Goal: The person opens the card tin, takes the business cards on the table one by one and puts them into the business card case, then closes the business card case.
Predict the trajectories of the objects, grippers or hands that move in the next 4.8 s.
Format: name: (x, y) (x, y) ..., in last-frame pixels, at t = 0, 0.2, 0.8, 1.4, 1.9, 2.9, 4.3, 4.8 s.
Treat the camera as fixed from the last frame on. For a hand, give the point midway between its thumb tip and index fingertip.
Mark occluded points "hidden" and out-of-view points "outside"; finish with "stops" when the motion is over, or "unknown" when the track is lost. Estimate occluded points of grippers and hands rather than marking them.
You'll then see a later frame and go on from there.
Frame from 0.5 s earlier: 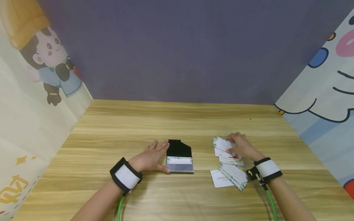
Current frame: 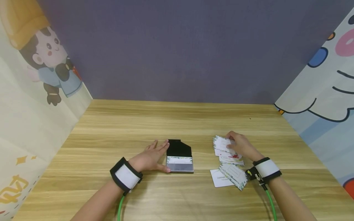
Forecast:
white business card with green leafy border: (223, 144) (222, 144) (209, 145) (194, 146) (183, 149) (179, 155) (179, 160) (179, 160)
right hand: (229, 142) (228, 140) (215, 140) (198, 141) (187, 144) (182, 150) (189, 156) (207, 150)

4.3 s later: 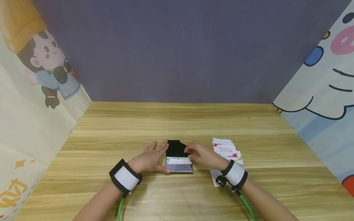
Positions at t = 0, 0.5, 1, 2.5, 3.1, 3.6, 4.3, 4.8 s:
white business card with red flowers: (226, 152) (224, 151) (222, 150) (224, 149) (220, 147) (209, 146) (188, 148) (180, 150)
right hand: (188, 156) (207, 150) (222, 149) (228, 148) (226, 142) (213, 141) (193, 142) (185, 145)

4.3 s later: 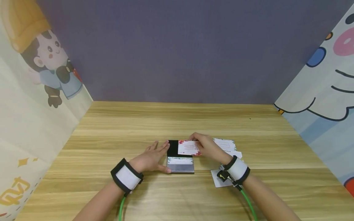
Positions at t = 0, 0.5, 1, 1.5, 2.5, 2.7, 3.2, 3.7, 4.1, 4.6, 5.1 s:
white business card with red flowers: (189, 148) (182, 150) (180, 153) (179, 159) stops
white business card with yellow-green curve: (237, 155) (237, 155) (237, 155) (237, 155) (237, 155) (237, 155) (237, 155) (229, 155) (230, 154) (230, 154) (225, 152)
right hand: (194, 142) (187, 145) (184, 148) (184, 155) (197, 153) (206, 152) (225, 152) (231, 156) (231, 156) (233, 151) (230, 146)

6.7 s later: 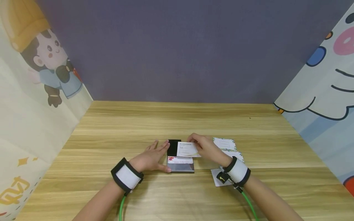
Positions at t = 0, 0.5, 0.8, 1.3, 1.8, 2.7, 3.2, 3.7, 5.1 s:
white business card with yellow-green curve: (189, 150) (181, 150) (181, 151) (179, 156) (179, 159) stops
right hand: (193, 144) (185, 145) (184, 145) (183, 151) (182, 157) (200, 153) (222, 146) (229, 144) (230, 139)

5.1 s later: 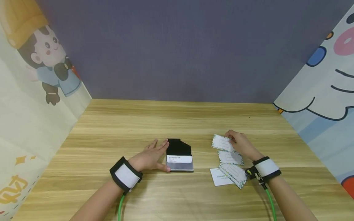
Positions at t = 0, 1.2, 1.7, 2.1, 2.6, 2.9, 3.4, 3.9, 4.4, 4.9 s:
white business card with green leafy border: (222, 143) (195, 144) (181, 146) (179, 151) (179, 157) stops
right hand: (229, 139) (200, 139) (187, 142) (185, 147) (183, 154) (183, 158) (189, 156) (212, 153) (230, 156) (232, 157)

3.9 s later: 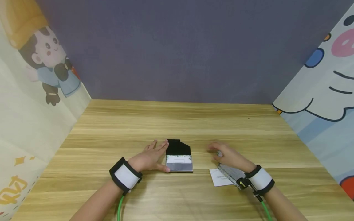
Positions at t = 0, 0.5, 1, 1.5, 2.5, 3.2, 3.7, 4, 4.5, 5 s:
white business card with green leafy border: (229, 158) (228, 157) (228, 157) (228, 155) (200, 145) (181, 147) (179, 150) (179, 155) (178, 159) (178, 160)
right hand: (212, 154) (229, 156) (231, 158) (231, 153) (205, 140) (186, 142) (183, 145) (183, 149) (182, 157) (182, 159)

